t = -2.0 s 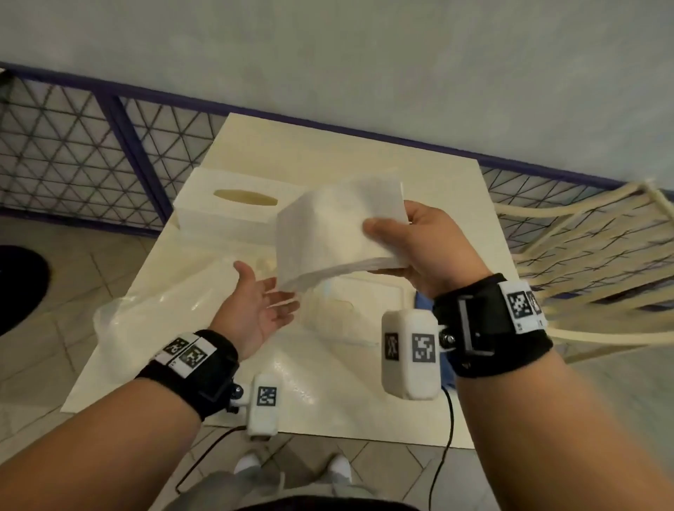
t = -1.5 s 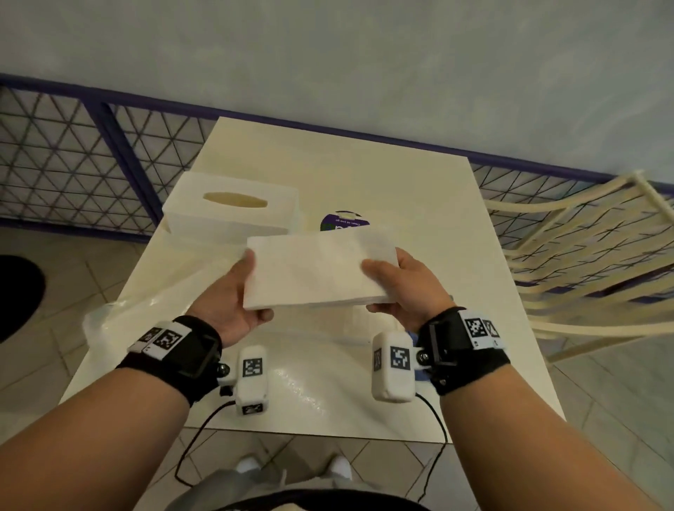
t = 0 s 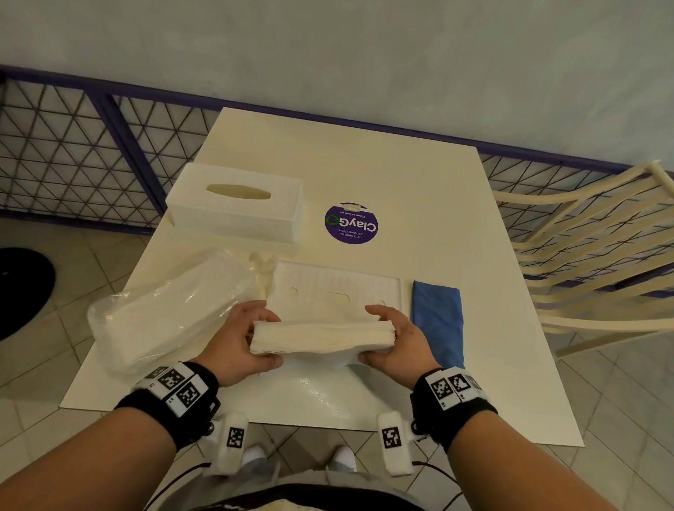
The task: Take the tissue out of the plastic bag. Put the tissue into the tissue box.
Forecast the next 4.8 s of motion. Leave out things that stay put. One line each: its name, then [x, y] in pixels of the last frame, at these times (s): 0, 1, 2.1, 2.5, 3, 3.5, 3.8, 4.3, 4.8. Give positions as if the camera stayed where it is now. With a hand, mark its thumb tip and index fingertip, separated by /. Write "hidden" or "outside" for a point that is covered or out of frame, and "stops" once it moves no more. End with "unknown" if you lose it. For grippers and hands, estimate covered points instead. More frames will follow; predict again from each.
white tissue stack: [322, 337] [328, 331] [340, 290] [331, 282] stops
white tissue stack: [168, 313] [168, 313] [168, 313] [168, 313] [168, 313] [168, 313] [160, 301] [218, 201] [299, 242]
clear plastic bag: [177, 309] [177, 309] [177, 309] [177, 309] [186, 297] [169, 308] [170, 307] [180, 292] [165, 295]
left hand: [282, 363]/[279, 318] [280, 350]/[278, 312] [300, 293]/[287, 264] [262, 290]/[248, 254] [201, 334]/[166, 293] [201, 342]/[169, 303] [201, 340]/[167, 303] [198, 312]/[152, 290] [200, 242]/[275, 246]
right hand: [362, 358]/[364, 312] [371, 365]/[377, 322] [382, 295]/[398, 280] [338, 269]/[334, 255] [241, 259]/[242, 256] [195, 284]/[223, 280] [200, 276]/[218, 273] [252, 187]/[266, 186] [339, 221]/[350, 225]

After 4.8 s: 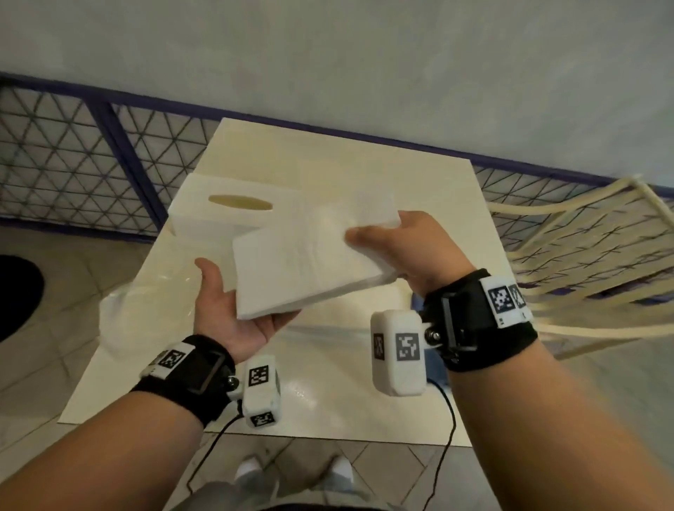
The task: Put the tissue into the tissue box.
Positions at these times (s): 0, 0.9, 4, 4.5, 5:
white tissue stack: [314, 258] [331, 339] [355, 309] hidden hidden
white tissue box cover: [230, 211] [230, 211] hidden hidden [331, 293]
left hand: [210, 255]/[282, 259] [295, 354]/[292, 328] unknown
right hand: [348, 236]/[358, 239] [374, 362]/[373, 341] unknown

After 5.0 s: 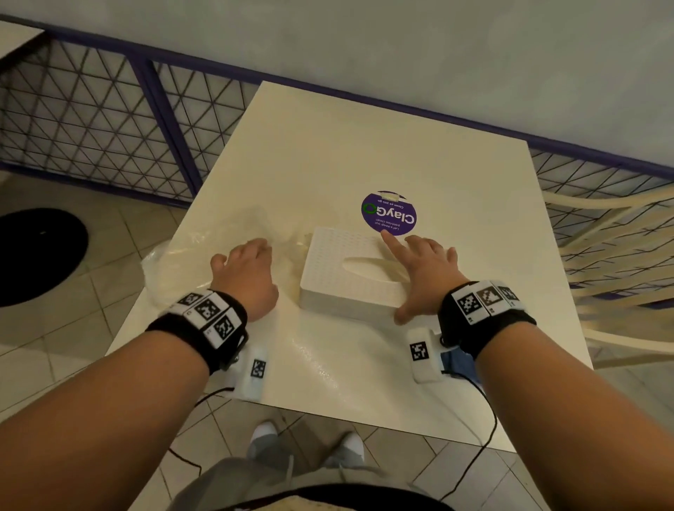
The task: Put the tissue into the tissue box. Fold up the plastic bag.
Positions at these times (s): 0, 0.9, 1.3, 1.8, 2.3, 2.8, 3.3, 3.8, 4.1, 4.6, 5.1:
white tissue stack: hidden hidden hidden hidden hidden hidden hidden hidden [387, 262] [391, 221] [392, 223]
white tissue box cover: [363, 274] [371, 274] [374, 273] [372, 274] [372, 269] [370, 272] [373, 271] [377, 268] [386, 270] [389, 229] [391, 231]
left hand: [272, 282]/[268, 242] [340, 268]/[336, 238] [354, 274]/[344, 238] [354, 274]/[343, 240] [355, 274]/[344, 239] [354, 274]/[343, 239] [355, 274]/[343, 239] [357, 276]/[339, 239] [330, 297]/[328, 277] [335, 243]/[339, 227] [328, 266]/[340, 225]
right hand: [395, 322]/[386, 231] [387, 328]/[391, 241] [373, 308]/[390, 245] [387, 272]/[376, 269] [378, 279]/[380, 272] [389, 271]/[389, 270] [392, 259]/[381, 263] [404, 248]/[402, 246] [424, 300]/[442, 277] [427, 253]/[443, 235] [428, 251]/[446, 232]

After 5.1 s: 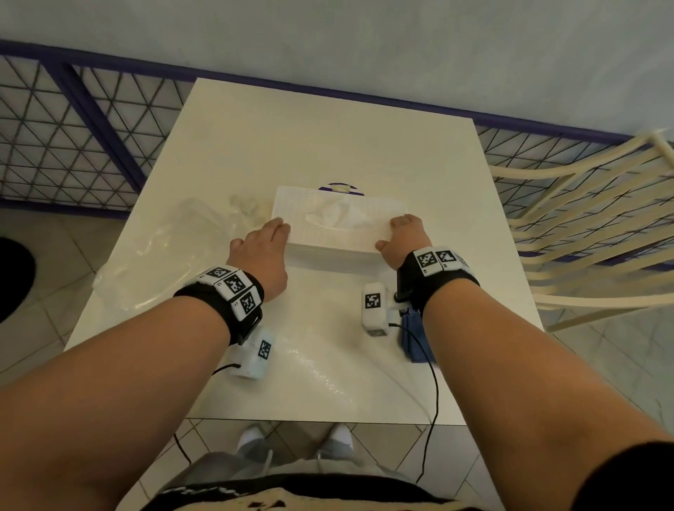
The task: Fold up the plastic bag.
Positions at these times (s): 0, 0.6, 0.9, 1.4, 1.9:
clear plastic bag: [168, 251] [191, 247] [204, 273] [222, 268] [310, 268]
left hand: [278, 268]/[286, 225] [166, 307]/[174, 285] [179, 281]/[171, 281] [181, 278]/[192, 280] [251, 266]/[271, 271]
right hand: [378, 241]/[395, 219] [232, 281]/[261, 269] [209, 292]/[219, 294] [256, 278]/[247, 264] [360, 254]/[347, 262]

